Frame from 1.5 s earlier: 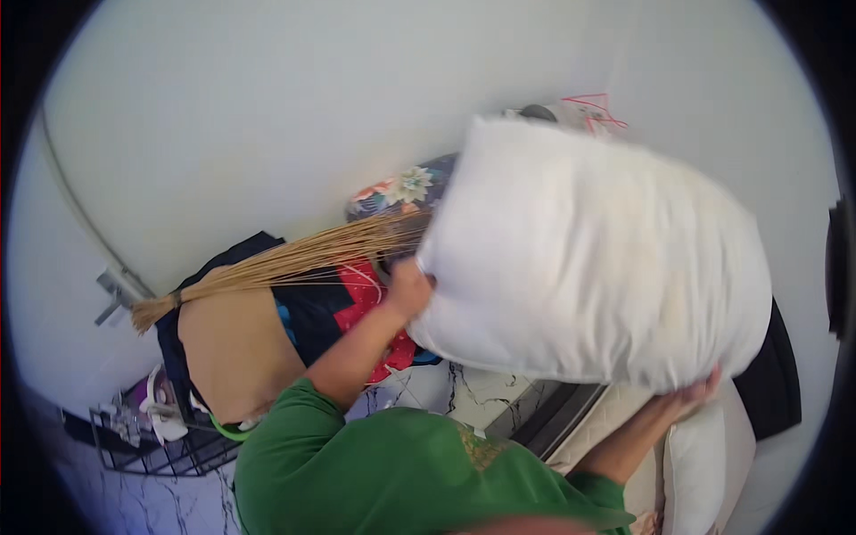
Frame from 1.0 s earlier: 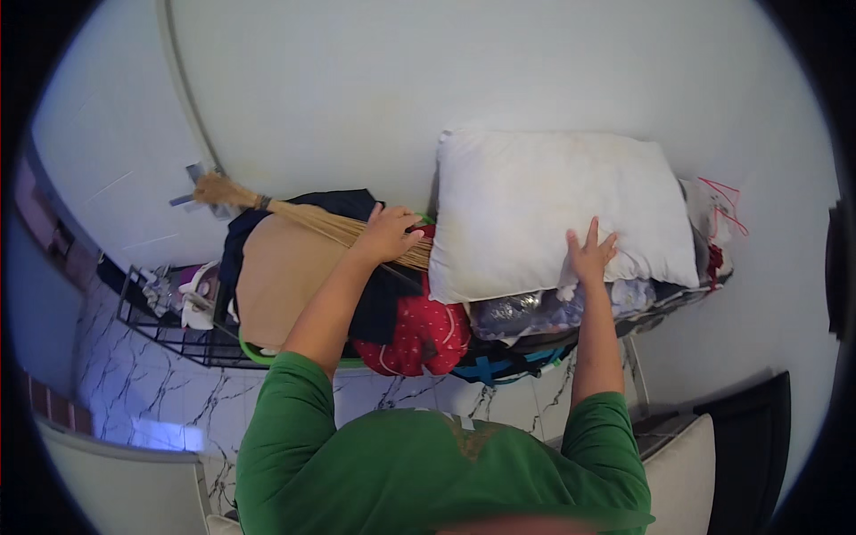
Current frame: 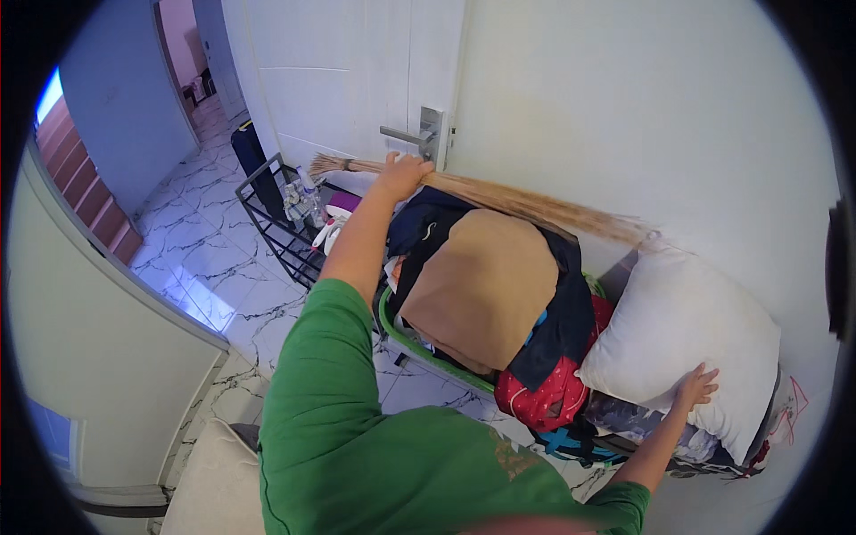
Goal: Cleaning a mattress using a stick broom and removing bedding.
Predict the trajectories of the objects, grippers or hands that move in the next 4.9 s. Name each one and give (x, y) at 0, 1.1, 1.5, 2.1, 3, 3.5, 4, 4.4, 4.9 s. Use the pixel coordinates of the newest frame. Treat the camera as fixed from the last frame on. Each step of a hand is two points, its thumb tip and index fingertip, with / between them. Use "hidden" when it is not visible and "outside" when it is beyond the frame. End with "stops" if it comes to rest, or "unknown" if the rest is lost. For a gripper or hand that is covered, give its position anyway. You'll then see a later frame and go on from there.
white pillow with yellowish stains: (689, 341) (722, 405) stops
white wrinkled pillow: hidden hidden hidden hidden outside (716, 407) (649, 294) (650, 293) (622, 258)
stick broom: (481, 194) (487, 194) (487, 194) (487, 194) (487, 194) (487, 194) (487, 194) (458, 188) (445, 156)
left hand: (422, 179)/(426, 172) (614, 509)/(626, 515) outside outside outside (624, 300)/(637, 250) (486, 215)/(504, 179) (492, 200)/(505, 186) (479, 171)/(487, 148)
right hand: (704, 363)/(718, 369) (615, 534)/outside outside outside outside unknown

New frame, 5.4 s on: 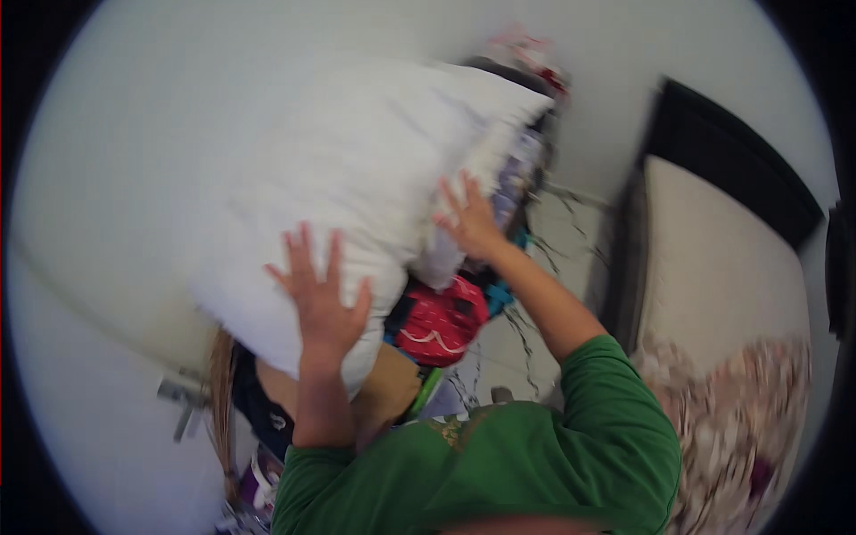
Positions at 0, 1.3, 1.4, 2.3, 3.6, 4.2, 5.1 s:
beige floral cloth: (695, 461) (689, 442) (688, 426) (669, 437) (630, 228) (562, 116) (609, 159)
magenta patterned cloth: (760, 477) (760, 477) (760, 477) (741, 408) (660, 189) (604, 76) (638, 140)
left hand: (362, 287)/(329, 235) (712, 399)/(737, 384) (707, 413)/(730, 410) (716, 398)/(724, 388) (633, 131)/(633, 126) (481, 62)/(483, 59) (573, 99)/(570, 102)
right hand: (438, 217)/(446, 179) (703, 499)/(702, 506) (697, 463)/(695, 464) (728, 405)/(736, 393) (667, 249)/(660, 234) (614, 72)/(611, 72) (698, 139)/(697, 139)

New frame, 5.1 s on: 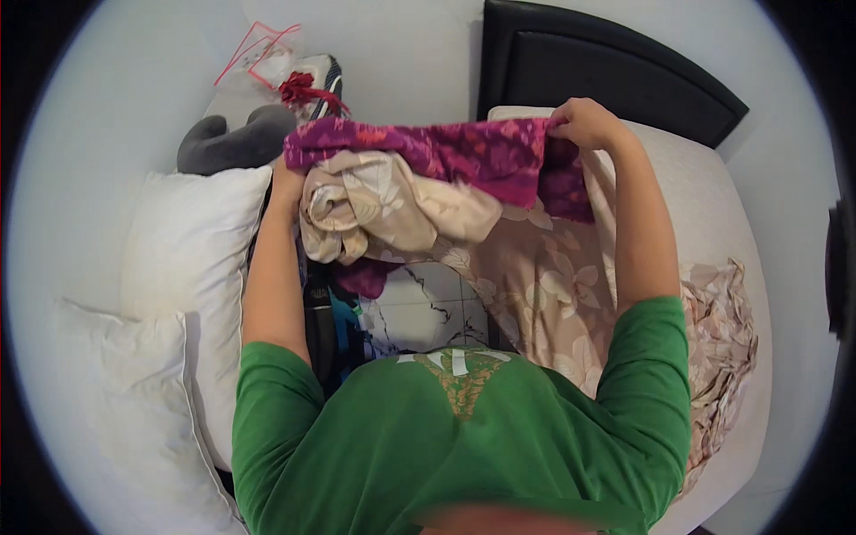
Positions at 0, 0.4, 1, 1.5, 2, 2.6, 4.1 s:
beige floral cloth: (401, 214) (473, 220) (670, 299) (665, 293) (622, 281) (541, 145) (133, 171)
magenta patterned cloth: (448, 150) (535, 162) (714, 264) (688, 163) (539, 224) (511, 242) (148, 220)
left hand: (308, 147)/(313, 145) (371, 146)/(393, 139) (666, 192)/(665, 185) (671, 155)/(666, 120) (570, 178)/(573, 176) (499, 56)/(503, 54) (75, 158)/(57, 172)
right hand: (566, 117)/(564, 114) (676, 199)/(675, 195) (758, 378)/(759, 385) (750, 239)/(743, 241) (621, 275)/(631, 277) (610, 273)/(614, 254) (291, 241)/(276, 227)

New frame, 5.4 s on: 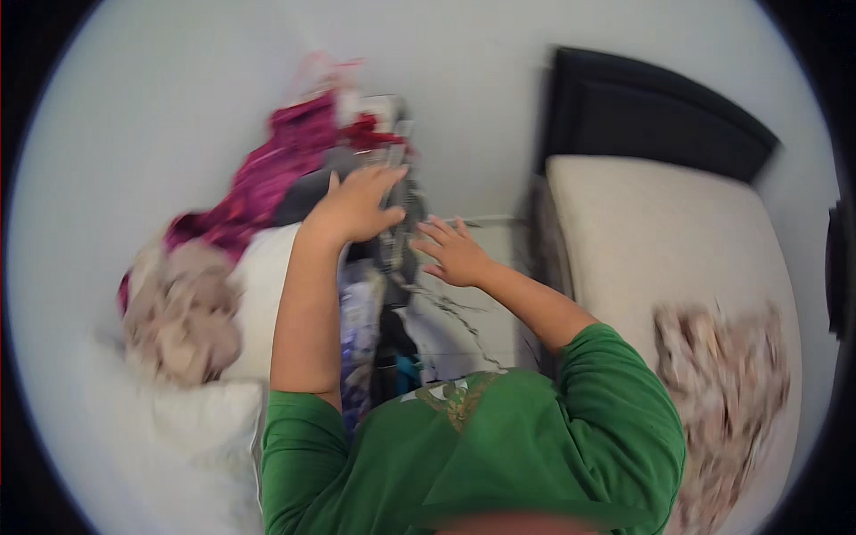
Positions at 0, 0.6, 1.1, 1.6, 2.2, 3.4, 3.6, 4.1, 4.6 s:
beige floral fitted sheet: (722, 401) (722, 401) (733, 393) (695, 352) (679, 346) (393, 52) (298, 72) (282, 162) (177, 501)
left hand: (395, 215)/(398, 170) (655, 350)/(653, 333) (673, 360)/(674, 355) (642, 274)/(658, 276) (633, 312)/(647, 308) (357, 59)/(362, 47) (252, 60)/(253, 36) (304, 224)/(264, 185) (268, 512)/(214, 531)
right hand: (427, 269)/(417, 243) (656, 479)/(644, 513) (708, 379)/(711, 376) (672, 375)/(669, 378) (688, 338)/(686, 338) (450, 87)/(449, 50) (350, 81)/(348, 43) (285, 174)/(291, 127) (213, 497)/(164, 463)

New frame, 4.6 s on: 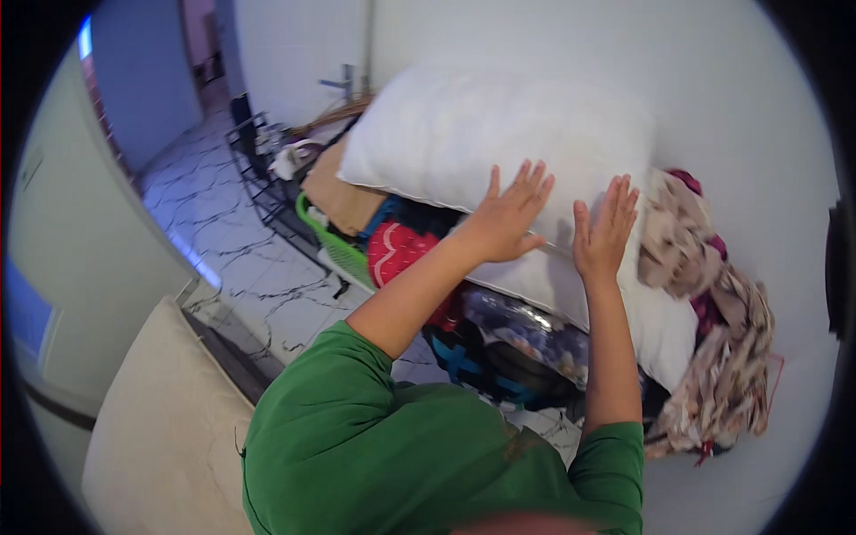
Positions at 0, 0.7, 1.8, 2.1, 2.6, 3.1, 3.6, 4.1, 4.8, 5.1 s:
stick broom: (334, 115) (334, 115) (336, 114) (326, 108) (253, 86) (184, 167) (172, 236) (171, 239) (180, 109) (187, 80)
striped rag: hidden (250, 253) (250, 253) (250, 253) (250, 253) (250, 253) (250, 253) (249, 264) (265, 111) (265, 129)
right hand: (580, 205)/(619, 180) (321, 123)/(333, 133) (335, 111)/(337, 111) (331, 105)/(332, 104) (259, 78)/(257, 80) (195, 161)/(196, 168) (249, 266)/(247, 264) (244, 264)/(246, 262) (247, 114)/(249, 109) (265, 95)/(272, 91)

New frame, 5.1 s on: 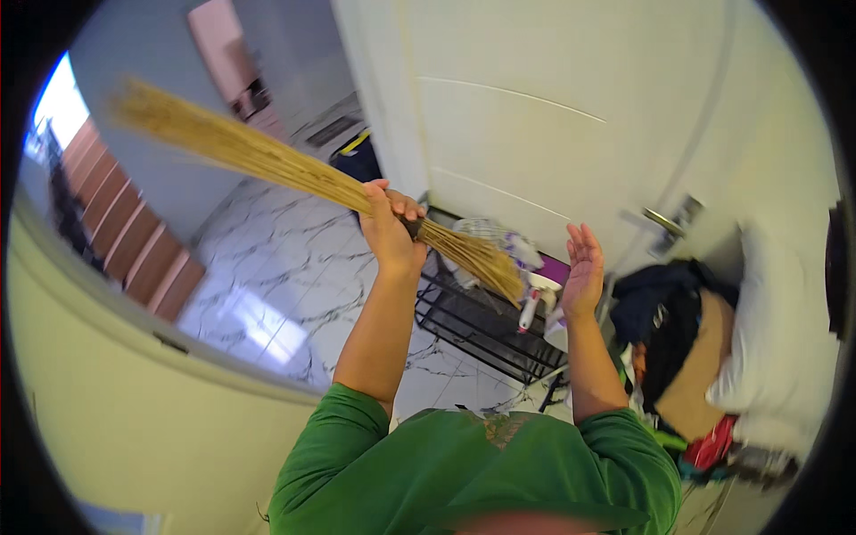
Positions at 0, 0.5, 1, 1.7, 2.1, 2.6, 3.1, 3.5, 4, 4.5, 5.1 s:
stick broom: (314, 181) (664, 201) hidden hidden outside hidden hidden outside hidden hidden hidden
left hand: (369, 190)/(388, 190) (703, 336)/(696, 331) unknown
right hand: (593, 255)/(577, 228) (711, 422)/(728, 384) unknown

